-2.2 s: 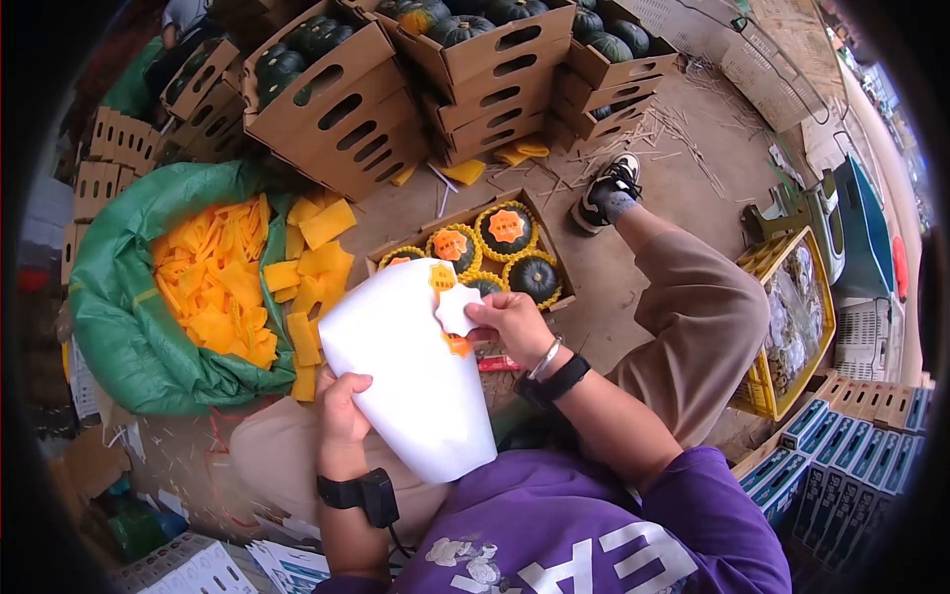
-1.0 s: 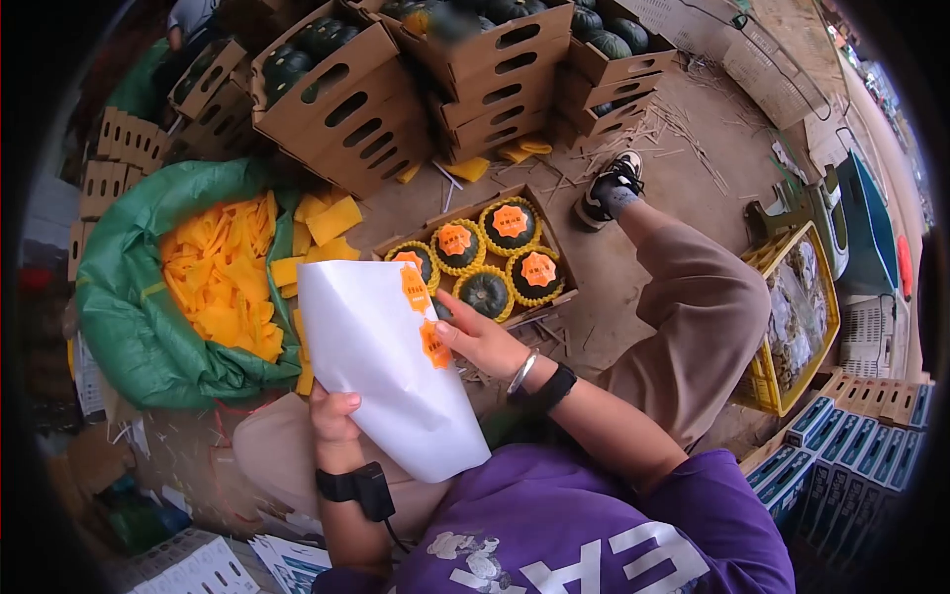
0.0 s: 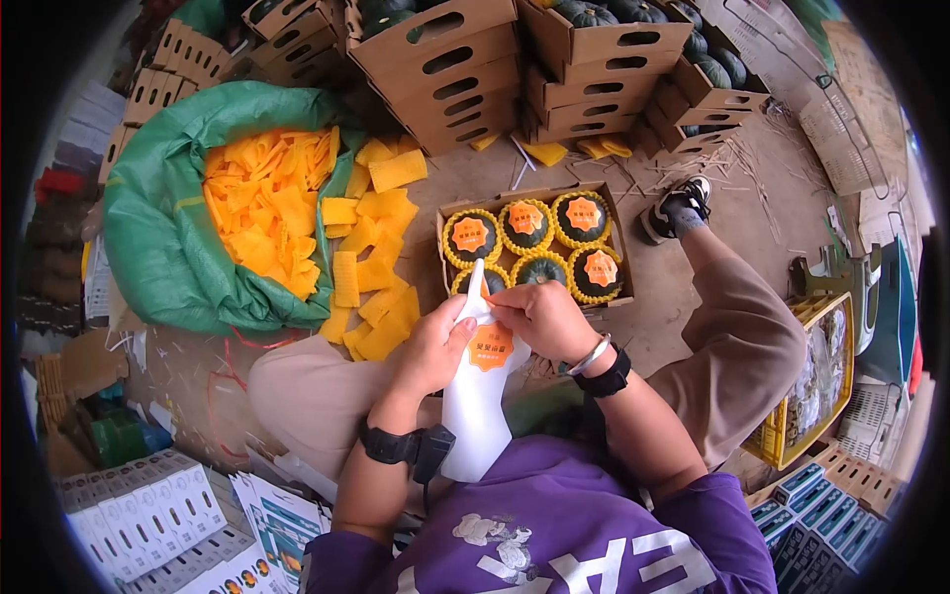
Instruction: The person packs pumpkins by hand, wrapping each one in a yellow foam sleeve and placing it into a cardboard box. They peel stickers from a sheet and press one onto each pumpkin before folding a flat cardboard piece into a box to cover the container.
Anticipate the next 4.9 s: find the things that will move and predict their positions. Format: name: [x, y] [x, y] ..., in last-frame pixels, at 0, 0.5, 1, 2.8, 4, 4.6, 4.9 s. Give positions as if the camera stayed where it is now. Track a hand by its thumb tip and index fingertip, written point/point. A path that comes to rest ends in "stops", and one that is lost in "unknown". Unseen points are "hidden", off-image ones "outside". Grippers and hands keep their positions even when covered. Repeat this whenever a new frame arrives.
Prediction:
white sticker backing sheet: [478, 379] [453, 360] [450, 347] [386, 454] [386, 454] hidden hidden
orange star-shaped sticker: [485, 294] [537, 277] [536, 276] [541, 285] stops
orange star-shaped sticker: [490, 346] [449, 332] [439, 306] [483, 297] stops
teal printed cardboard box lid: hidden hidden hidden [284, 548] outside [177, 584] outside
left hand: [474, 320]/[479, 302] [429, 309]/[424, 292] [409, 283]/[384, 248] [358, 476]/[361, 472] outside outside [197, 574]/[200, 548]
right hand: [501, 311]/[500, 303] [540, 299]/[538, 291] [532, 300]/[521, 280] [518, 221]/[515, 208] [529, 245]/[531, 233] [351, 586]/[324, 591] [437, 486]/[435, 489]

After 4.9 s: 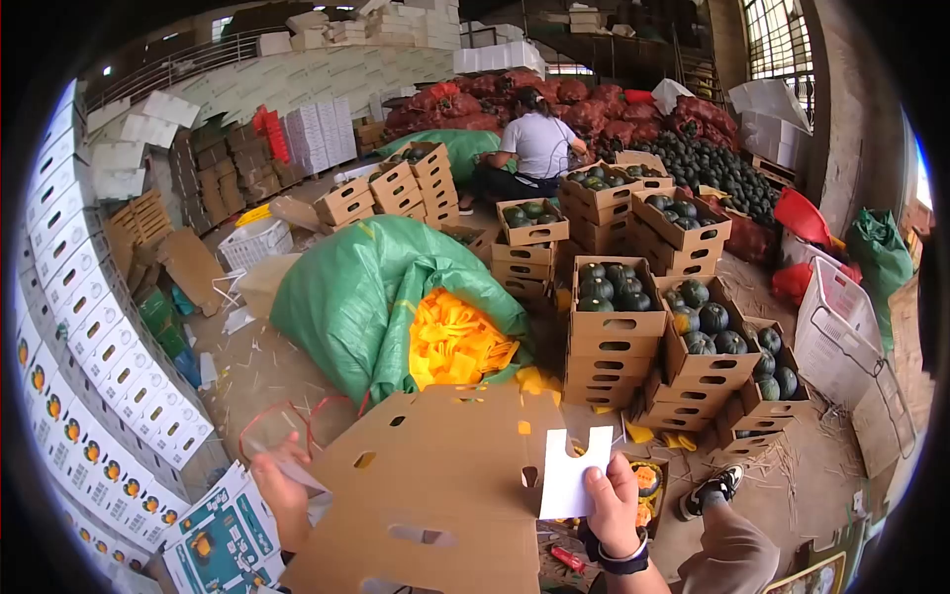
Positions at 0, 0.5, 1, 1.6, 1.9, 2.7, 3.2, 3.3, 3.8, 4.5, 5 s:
teal printed cardboard box lid: [438, 497] [482, 432] [481, 403] [511, 461] [533, 443] [559, 510] [613, 432] [633, 435] [617, 478] [628, 482] [627, 483]
left hand: [262, 463]/[289, 460] [388, 540]/[392, 516] [435, 535]/[436, 524] [384, 407]/[400, 393] [433, 382]/[440, 377] [507, 441]/[539, 408] [485, 383]/[496, 381] [528, 397]/[537, 399] [533, 472]/[540, 485] [574, 458]/[564, 456] [579, 458]/[569, 457]
right hand: [595, 465]/[576, 484] outside/[531, 577] [510, 543]/[515, 539] [543, 427]/[522, 417] [604, 366]/[601, 351] [576, 425]/[578, 414] [666, 464]/[639, 461] [678, 469]/[659, 463] [661, 488]/[641, 502] [660, 494]/[654, 492] [659, 492]/[658, 480]

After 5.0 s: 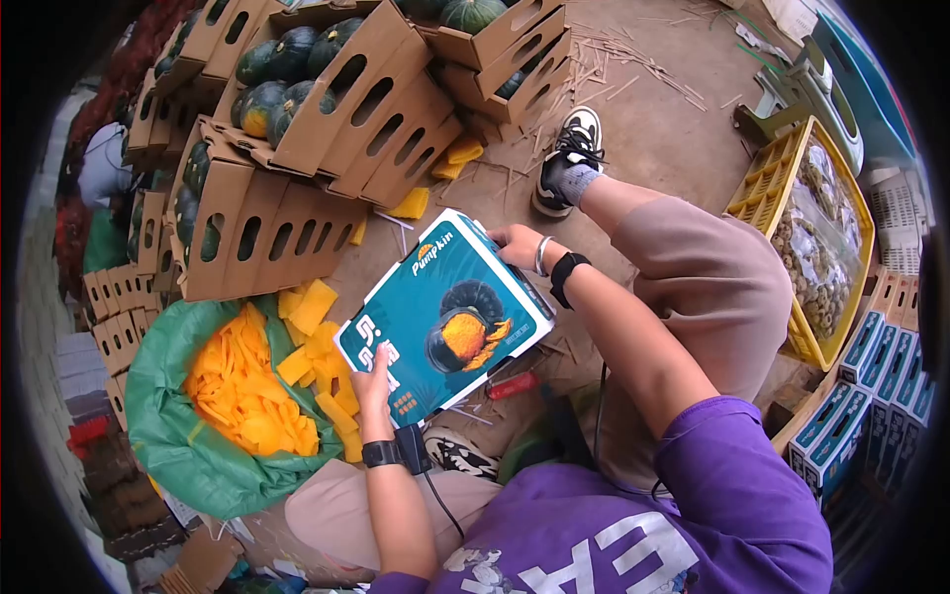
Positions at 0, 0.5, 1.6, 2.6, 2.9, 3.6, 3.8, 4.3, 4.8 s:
teal printed cardboard box lid: [442, 318] [439, 321] [422, 337] hidden hidden hidden hidden hidden hidden
open cardboard pumpkin box: [309, 85] [309, 85] [306, 77] [429, 325] stops
small dark green pumpkin: hidden hidden [199, 134] [397, 403] [394, 398] [394, 398] [394, 398] [394, 398] [369, 464]
mottled green pumpkin: hidden hidden [216, 82] [359, 370] [351, 360] stops
green pumpkin with a yellow patch: [263, 108] [263, 108] [260, 116] [438, 367] stops
dark green ribbed pumpkin: hidden hidden [288, 53] [409, 314] stops
yellow foam net sleeve: hidden hidden hidden hidden hidden [374, 510] [413, 545] [389, 454] [326, 462]
left hand: [382, 345]/[379, 346] [388, 340]/[369, 350] [348, 344]/[347, 341] [421, 433]/[434, 444] [366, 418]/[362, 418] [351, 487]/[344, 472] [408, 516]/[401, 501] [375, 465]/[370, 442] [350, 499]/[335, 445]
right hand: [496, 256]/[479, 240] [463, 249]/[477, 232] [303, 170]/[300, 159] [541, 351]/[538, 347] [490, 446]/[481, 410] [394, 508]/[357, 433] [422, 536]/[410, 515] [405, 429]/[391, 413] [370, 447]/[360, 430]

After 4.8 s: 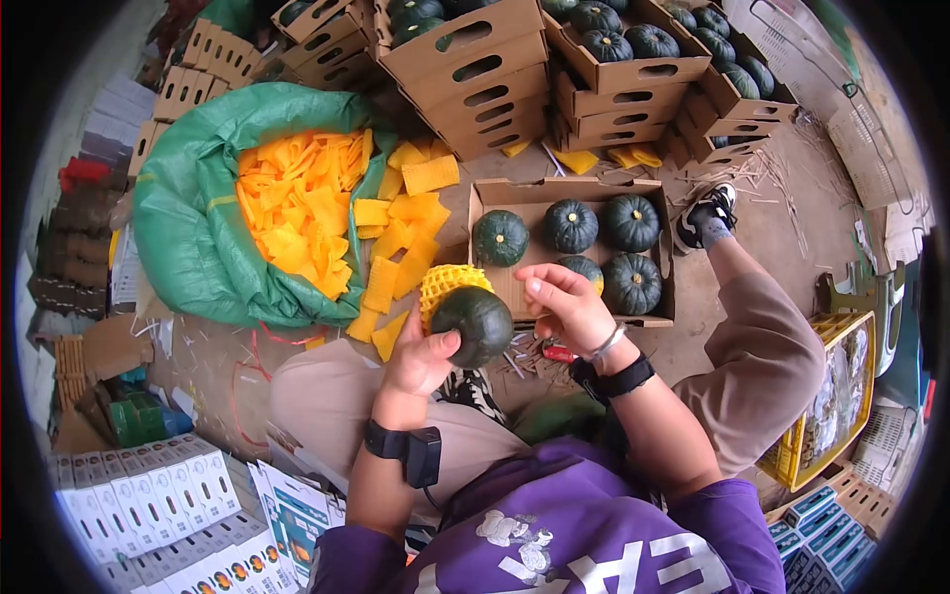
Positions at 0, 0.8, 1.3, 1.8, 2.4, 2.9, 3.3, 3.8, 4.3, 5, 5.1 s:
small dark green pumpkin: [472, 325] [521, 298] [512, 277] [500, 281] [514, 283] [514, 283] hidden hidden hidden [502, 283] [505, 274]
mottled green pumpkin: [499, 238] [499, 238] [499, 238] [499, 238] [499, 238] [499, 238] [499, 238] [452, 248] [467, 292] [509, 208] [515, 204]
yellow foam net sleeve: [451, 290] [535, 297] [513, 272] [492, 279] [505, 275] [505, 275] [505, 275] hidden hidden [497, 290] [506, 268]
yellow foam net sleeve: hidden hidden hidden hidden [471, 391] [488, 378] [488, 295] [428, 233] [472, 290] [523, 214] [526, 204]
left hand: [468, 341]/[472, 280] [540, 329]/[532, 271] [511, 282]/[508, 241] [463, 313]/[452, 304] [504, 332]/[495, 328] [505, 343]/[501, 333] [479, 308]/[483, 287] [445, 254]/[438, 225] [459, 296]/[443, 255] [523, 232]/[523, 181] [528, 230]/[537, 189]
right hand: [514, 303]/[502, 283] [549, 278]/[528, 284] [524, 279]/[525, 248] [498, 310]/[490, 259] [512, 372]/[511, 348] [512, 328]/[504, 323] [507, 281]/[508, 268] [462, 282]/[455, 206] [510, 276]/[506, 264] [503, 274]/[518, 253] [498, 302]/[506, 265]

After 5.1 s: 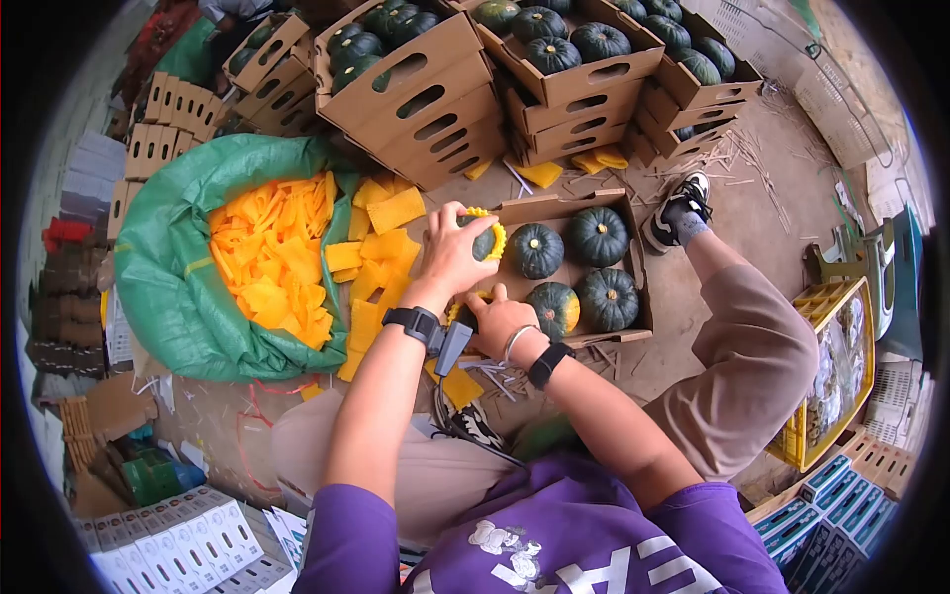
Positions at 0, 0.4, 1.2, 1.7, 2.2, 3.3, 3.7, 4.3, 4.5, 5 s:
green pumpkin with a yellow patch: [552, 309] [552, 309] [552, 309] [552, 309] [513, 330] [522, 357] [547, 302] stops
yellow foam net sleeve: [475, 306] [469, 329] [476, 319] stops
yellow foam net sleeve: [487, 238] [484, 251] [471, 255] stops
yellow foam net sleeve: hidden hidden [471, 457] [506, 367] [483, 331] [538, 362] [555, 300] [534, 307] [541, 303] [541, 303]
left hand: [492, 264]/[495, 221] [483, 275]/[475, 236] [489, 413]/[487, 401] [496, 377]/[492, 353] [497, 354]/[486, 307] [552, 392]/[537, 312] [564, 332]/[563, 278] [386, 372]/[380, 359] [399, 357]/[389, 337] [500, 403]/[486, 377]
right hand: [472, 340]/[475, 301] [497, 349]/[471, 316] [496, 432]/[495, 412] [536, 357]/[539, 343] [539, 335]/[527, 292] [554, 311]/[538, 300] [598, 304]/[587, 278] [551, 332]/[536, 286] [536, 330]/[531, 292] [510, 401]/[505, 393]

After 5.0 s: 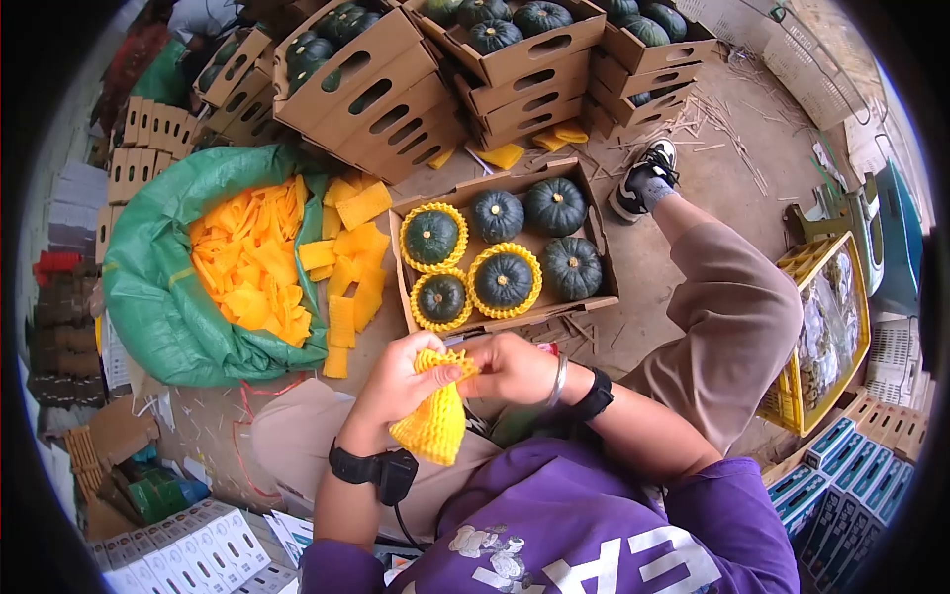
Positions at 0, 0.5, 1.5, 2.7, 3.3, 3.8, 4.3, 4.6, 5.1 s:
dark green ribbed pumpkin: [496, 215] [496, 215] [440, 312] [492, 217] stops
yellow foam net sleeve: [435, 408] [465, 321] [439, 314] [497, 219] stops
yellow foam net sleeve: [299, 396] [299, 396] [299, 396] [299, 396] [299, 396] [299, 396] [308, 372] [322, 339] [532, 396]
left hand: [455, 374]/[442, 350] [445, 327]/[450, 298] [421, 328]/[402, 282] [457, 213]/[451, 189] [358, 316]/[351, 309] [328, 375]/[326, 381] [298, 400]/[295, 398] [306, 319]/[318, 309] [517, 408]/[507, 387]
right hand: [464, 370]/[460, 364] [475, 291]/[470, 274] [465, 281]/[459, 273] [511, 227]/[490, 210] [489, 278]/[478, 246] [500, 277]/[494, 269] [461, 289]/[452, 284] [417, 371]/[410, 300] [534, 344]/[530, 344]

